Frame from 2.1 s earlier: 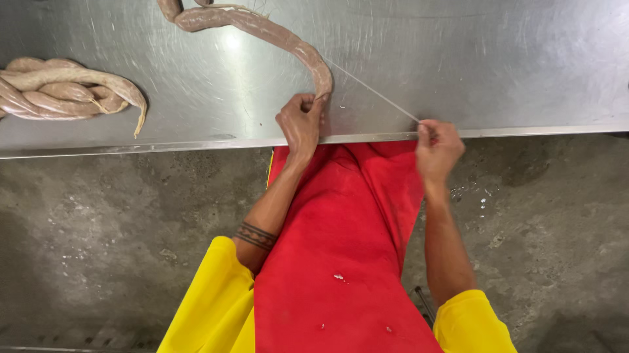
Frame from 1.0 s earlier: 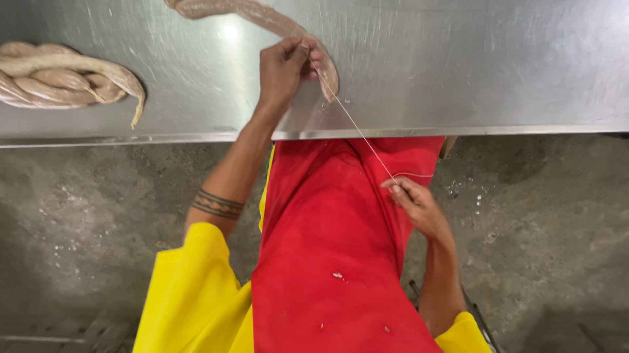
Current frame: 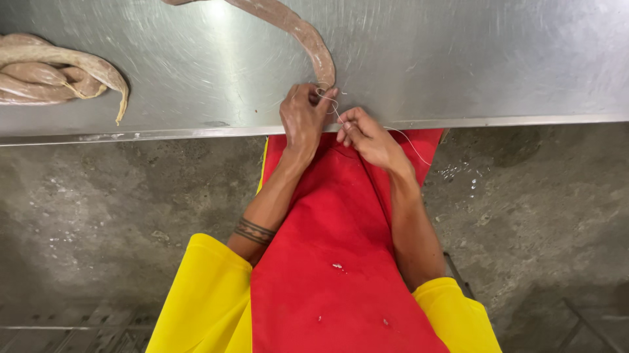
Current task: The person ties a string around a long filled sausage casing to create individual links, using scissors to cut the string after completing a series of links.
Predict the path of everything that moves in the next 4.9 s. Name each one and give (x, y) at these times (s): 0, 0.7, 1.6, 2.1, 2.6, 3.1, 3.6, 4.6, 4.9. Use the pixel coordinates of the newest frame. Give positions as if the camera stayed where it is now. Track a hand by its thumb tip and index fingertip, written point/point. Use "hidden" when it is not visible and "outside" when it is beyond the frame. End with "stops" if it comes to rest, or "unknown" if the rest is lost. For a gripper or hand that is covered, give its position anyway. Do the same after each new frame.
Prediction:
long filled sausage casing: (270, 12) (268, 13) (263, 7) outside (269, 5) (258, 10) outside (256, 6) (255, 7)
white string: (393, 129) (420, 148) (372, 95) (337, 128) (354, 105) (353, 108) (354, 103) (345, 114) (358, 102)
left hand: (333, 93)/(317, 93) (329, 120)/(343, 117) (317, 90)/(311, 97) (305, 117)/(314, 91) (315, 92)/(305, 92) (301, 94)/(302, 99) (295, 92)/(291, 81) (301, 103)/(303, 109) (299, 96)/(299, 101)
right hand: (346, 124)/(340, 124) (342, 113)/(335, 100) (415, 109)/(410, 112) (375, 143)/(363, 144) (404, 111)/(401, 104) (410, 122)/(398, 120) (410, 127)/(398, 121) (399, 130)/(381, 118) (416, 133)/(401, 119)

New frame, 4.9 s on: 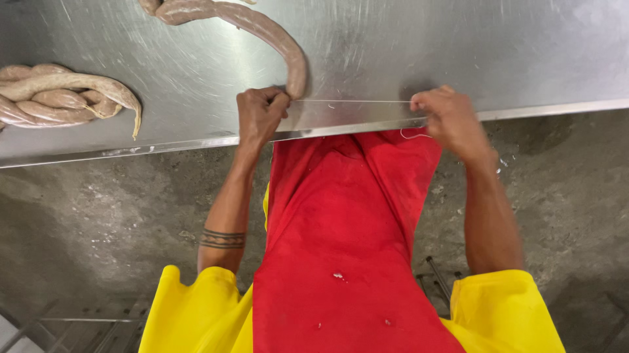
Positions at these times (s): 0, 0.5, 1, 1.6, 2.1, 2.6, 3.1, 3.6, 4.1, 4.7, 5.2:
long filled sausage casing: (241, 17) outside outside (192, 7) (185, 19) (233, 26) (204, 18) (379, 23) (334, 39) (352, 37) (315, 34)
white string: (359, 101) (424, 128) (355, 121) stops
dark-handled scissors: hidden outside outside (304, 157) (391, 143) outside outside outside stops
small scrap of casing: hidden hidden hidden (265, 113) (246, 99) hidden hidden hidden hidden hidden hidden
left hand: (294, 102)/(295, 107) (296, 110)/(300, 101) (294, 101)/(288, 104) (264, 115)/(264, 116) (246, 116)/(235, 88) (210, 5)/outside (178, 28)/(166, 15) (304, 63)/outside (219, 75)/(221, 51) (284, 77)/(287, 74) (221, 64)/(209, 51)
right hand: (419, 132)/(401, 119) (522, 153)/(510, 150) outside (328, 147)/(317, 169) (386, 164)/(388, 148) outside (257, 75)/(277, 42) (508, 79)/(537, 55) (476, 16)/(486, 1) outside (462, 3)/outside

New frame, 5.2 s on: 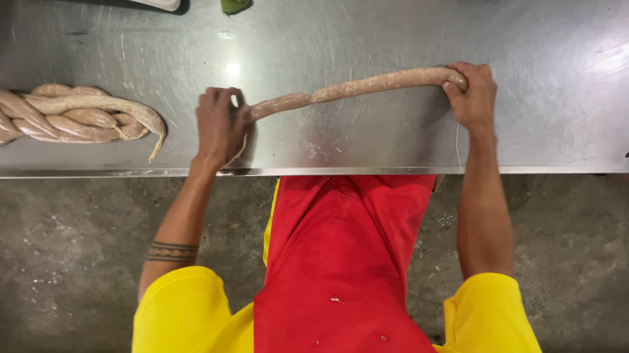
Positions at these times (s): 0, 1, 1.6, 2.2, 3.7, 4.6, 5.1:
long filled sausage casing: (329, 93) (357, 79) (352, 89) (341, 86) (325, 101) (326, 99) (330, 102)
white string: (457, 147) (457, 147) (506, 119) (500, 113) (467, 166) (434, 185) (462, 125)
left hand: (249, 109)/(240, 98) (325, 112)/(312, 85) (455, 78)/(467, 58) (437, 79)/(464, 33) (422, 93)/(433, 93) (413, 84)/(434, 84) (405, 91)/(428, 53)
right hand: (445, 80)/(452, 63) (487, 68)/(513, 42) (501, 159)/(550, 148) (531, 131)/(552, 115) (518, 265)/(544, 266) (478, 287)/(476, 281) (515, 120)/(537, 106)

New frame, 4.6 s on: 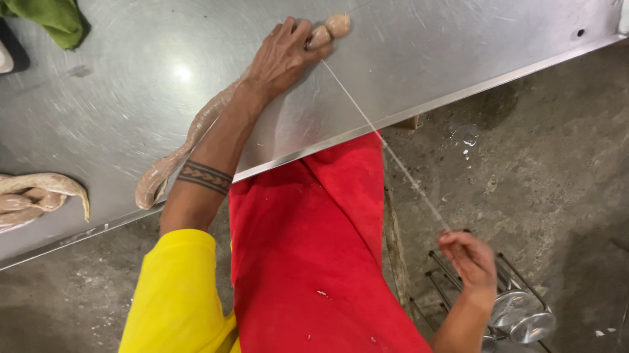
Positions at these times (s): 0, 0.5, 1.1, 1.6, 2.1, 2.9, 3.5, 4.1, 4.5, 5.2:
long filled sausage casing: (218, 104) (217, 109) (212, 116) (192, 139) (216, 125) (210, 134) (215, 129) (228, 100) (230, 99) (240, 106)
white string: (383, 142) (383, 70) (375, 132) (409, 98) (275, 108) (359, 80) (354, 149) (332, 117) (371, 138) hidden
left hand: (307, 48)/(328, 39) (298, 61)/(296, 10) (289, 40)/(293, 29) (279, 70)/(300, 48) (269, 58)/(261, 38) (270, 84)/(247, 37) (271, 63)/(272, 56) (278, 61)/(292, 45) (288, 56)/(295, 48) (284, 61)/(254, 17)
right hand: (453, 236)/(449, 231) (443, 41)/(464, 13) (468, 238)/(462, 231) (523, 179)/(556, 163) (308, 174)/(315, 129) (386, 66)/(414, 34) (462, 253)/(453, 245) (347, 36)/outside (443, 236)/(434, 235) (327, 33)/(327, 34)

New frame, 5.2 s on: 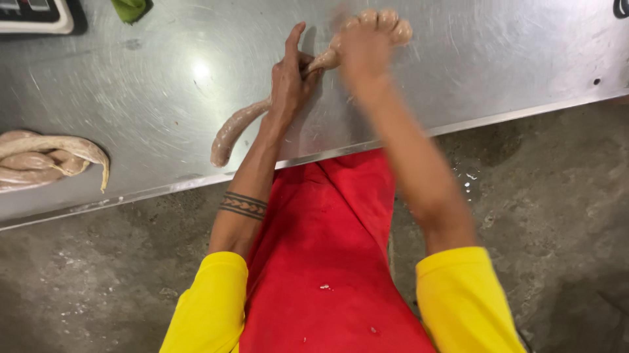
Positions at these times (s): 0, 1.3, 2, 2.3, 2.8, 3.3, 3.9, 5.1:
long filled sausage casing: (267, 104) (267, 110) (247, 116) (310, 70) (251, 105) (308, 85) (312, 66) (269, 109)
white string: hidden (314, 142) (335, 120) (364, 127) (374, 156) (403, 89) (379, 171) (371, 148)
left hand: (316, 68)/(298, 25) (318, 95)/(308, 51) (296, 85)/(289, 73) (297, 78)/(297, 74) (304, 86)/(319, 78) (305, 67)/(294, 34) (326, 69)/(317, 37) (332, 102)/(329, 87)
right hand: (357, 50)/(356, 51) (322, 124)/(319, 98) (384, 147)/(411, 127) (392, 20)/outside (434, 223)/(440, 222) (485, 79)/(507, 65) (449, 256)/(442, 245) (399, 198)/(400, 176)

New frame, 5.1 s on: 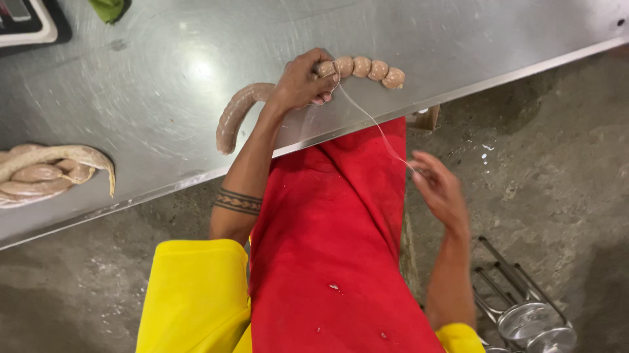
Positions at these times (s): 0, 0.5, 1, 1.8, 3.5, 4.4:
long filled sausage casing: (270, 92) (279, 93) (303, 106) (293, 61) (305, 82) (335, 32)
white string: (378, 126) (390, 132) (384, 140) (375, 120) (379, 121) (397, 83)
left hand: (334, 79)/(329, 64) (330, 95)/(333, 70) (309, 74)/(313, 71) (304, 74)/(306, 73) (226, 136)/(219, 135) (191, 152)/(190, 158)
right hand: (411, 176)/(411, 153) (345, 84)/(347, 82) (332, 118)/(333, 121) (322, 93)/(324, 91) (461, 118)/(472, 106) (457, 1)/outside

